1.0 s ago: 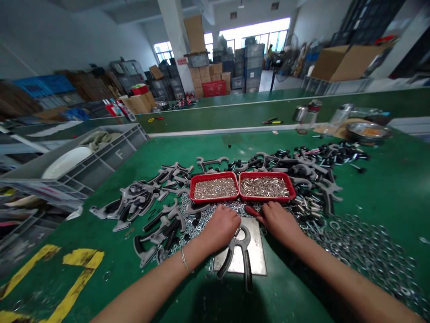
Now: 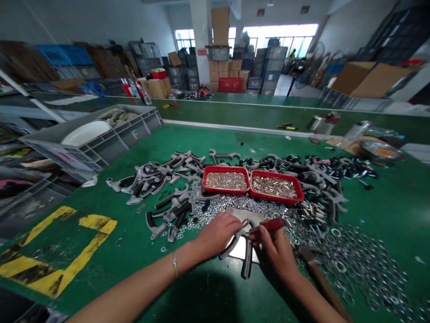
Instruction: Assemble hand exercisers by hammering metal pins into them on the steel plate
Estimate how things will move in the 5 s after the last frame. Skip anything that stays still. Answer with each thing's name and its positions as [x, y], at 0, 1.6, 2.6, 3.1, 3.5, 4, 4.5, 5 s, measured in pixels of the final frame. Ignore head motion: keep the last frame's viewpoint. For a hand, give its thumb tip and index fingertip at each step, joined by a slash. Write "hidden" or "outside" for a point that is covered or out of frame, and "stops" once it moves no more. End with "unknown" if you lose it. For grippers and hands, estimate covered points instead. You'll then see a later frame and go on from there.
wooden-handled claw hammer: [316, 272] [315, 263] [293, 244] [296, 257] [299, 266] [301, 276] [287, 262] [270, 246]
left hand: [238, 229]/[244, 226] [233, 245]/[244, 239] [220, 181]/[221, 180] [224, 182]/[222, 176] [239, 216]/[241, 215] [248, 234]/[248, 234] [250, 239]/[249, 238] [239, 261]/[232, 253]
right hand: [261, 228]/[261, 228] [324, 287]/[325, 284] [297, 261]/[286, 268] unknown

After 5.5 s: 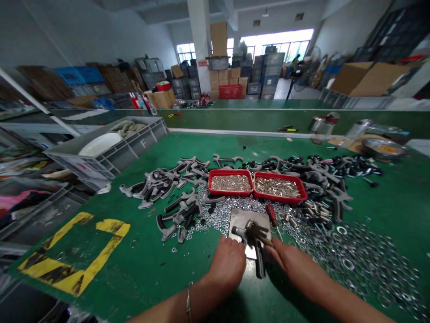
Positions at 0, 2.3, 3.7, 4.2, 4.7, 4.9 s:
grey and black hand exerciser: [249, 242] [152, 264] stops
wooden-handled claw hammer: [261, 238] [314, 295] stops
steel coil spring: hidden hidden outside [257, 310] [267, 291] [266, 280]
left hand: [241, 255]/[240, 254] [208, 242]/[212, 242] outside [194, 309]/[206, 297] [157, 230]/[165, 215] [207, 266]/[211, 248]
right hand: [269, 242]/[269, 250] [323, 221]/[324, 215] outside unknown

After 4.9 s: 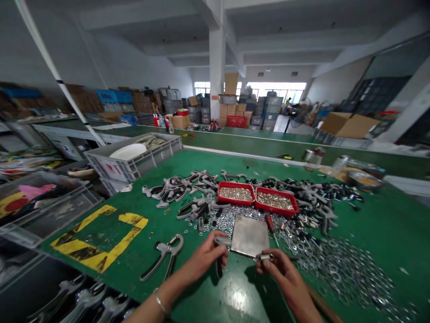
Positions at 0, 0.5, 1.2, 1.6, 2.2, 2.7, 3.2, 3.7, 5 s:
short grey and black exerciser handle: [221, 251] [272, 284] [252, 235] [262, 247] [265, 242] [261, 234] [261, 243] [261, 247] [258, 253]
steel coil spring: [265, 257] [274, 262] [250, 221] [259, 231] [255, 226] [254, 216] [256, 223] [257, 230] [256, 242]
black adjusting knob screw: hidden hidden hidden hidden hidden hidden [273, 242] [269, 248] [264, 258]
left hand: [222, 243]/[223, 235] [284, 297]/[277, 275] [257, 225]/[254, 230] [265, 235]/[264, 237] [262, 229]/[260, 232] [261, 221]/[261, 228] [260, 225]/[262, 232] [262, 235]/[261, 239] [261, 244]/[261, 247]
right hand: [267, 261]/[264, 255] [276, 265]/[271, 264] [290, 243]/[285, 245] [274, 241]/[267, 244] [280, 250]/[273, 238] [314, 212]/[314, 213] [275, 248]/[272, 243] [274, 243]/[268, 254] [268, 254]/[261, 279]

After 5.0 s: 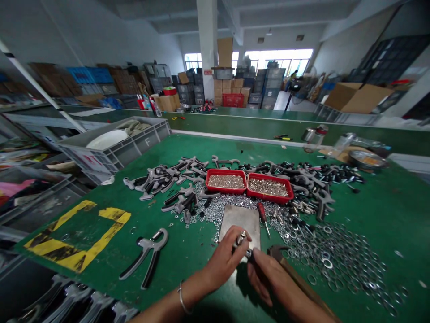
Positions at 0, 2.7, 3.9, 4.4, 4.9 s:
wooden-handled claw hammer: [288, 267] [290, 238] hidden [282, 231] [282, 231]
short grey and black exerciser handle: [243, 251] [237, 223] [237, 228] [242, 243] [249, 263]
steel coil spring: [241, 239] [247, 219] [244, 219] [249, 226] [256, 235]
black adjusting knob screw: [250, 255] [243, 231] [246, 232] hidden hidden
left hand: [246, 241]/[248, 243] [238, 213]/[237, 215] [248, 236]/[231, 209] [174, 193]/[179, 186] [195, 207]/[196, 200]
right hand: [254, 253]/[246, 276] [295, 256]/[291, 246] unknown

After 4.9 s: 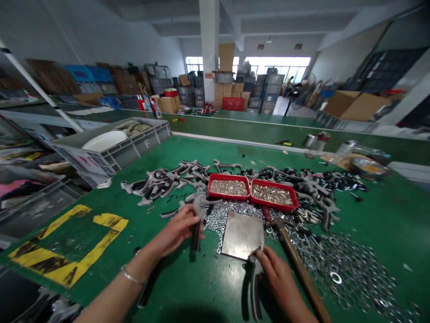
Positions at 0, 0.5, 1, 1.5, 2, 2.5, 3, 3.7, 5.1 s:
wooden-handled claw hammer: [287, 242] [287, 242] [287, 242] [287, 242] [287, 242] [287, 242] hidden hidden [278, 224]
short grey and black exerciser handle: [255, 278] [266, 298] [266, 303] outside [244, 252] [243, 247] [243, 247] [260, 248] [243, 247]
hooked grey and black exerciser handle: [198, 220] [256, 260] [257, 271] [263, 286] [237, 238] [236, 232] [236, 232] hidden [249, 223]
steel coil spring: [261, 247] [269, 261] [273, 271] [276, 291] [250, 232] [252, 229] [252, 229] hidden hidden
left hand: [199, 217]/[199, 209] [261, 262]/[260, 271] [262, 280]/[260, 265] outside/[269, 285] [250, 234]/[243, 226] [264, 196]/[261, 194] [264, 190]/[266, 190] [265, 226]/[261, 223] [248, 230]/[244, 231]
right hand: [259, 252]/[257, 259] [269, 270]/[267, 277] [274, 282]/[267, 286] [269, 293]/[255, 278] [272, 203]/[269, 205] [266, 192]/[268, 191] [265, 223]/[261, 226] [272, 226]/[268, 225] [288, 240]/[284, 245]

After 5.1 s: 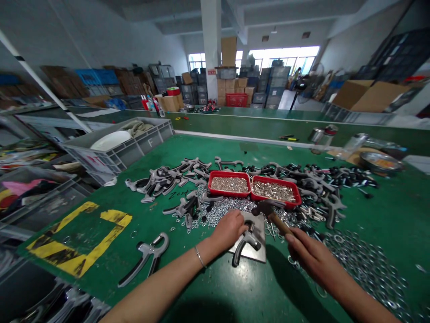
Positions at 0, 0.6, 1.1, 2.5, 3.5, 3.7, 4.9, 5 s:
red-handled screwdriver: [268, 211] [268, 211] [268, 211] [251, 217] hidden hidden [273, 212] [273, 212]
wooden-handled claw hammer: [277, 221] [274, 232] [292, 247] [297, 252] stops
short grey and black exerciser handle: [243, 244] [249, 240] [248, 230] [233, 240] stops
hooked grey and black exerciser handle: [249, 220] [244, 222] [244, 226] [246, 243] [249, 238] [249, 238] [249, 244] [249, 244]
steel coil spring: hidden hidden [251, 220] [240, 220] stops
black adjusting knob screw: [257, 246] [258, 244] [256, 225] hidden [227, 227] stops
left hand: [248, 227]/[244, 228] [254, 246]/[242, 216] [247, 234]/[239, 211] [237, 239]/[234, 224] [219, 182]/[220, 185] [218, 181]/[219, 184] [231, 219]/[237, 218] [225, 200]/[229, 200]
right hand: [286, 238]/[283, 242] [290, 253]/[281, 247] [305, 260]/[299, 270] [245, 216]/[250, 217] [244, 186]/[246, 188] [242, 185]/[242, 186] [244, 229]/[242, 230] [243, 229]/[242, 231]

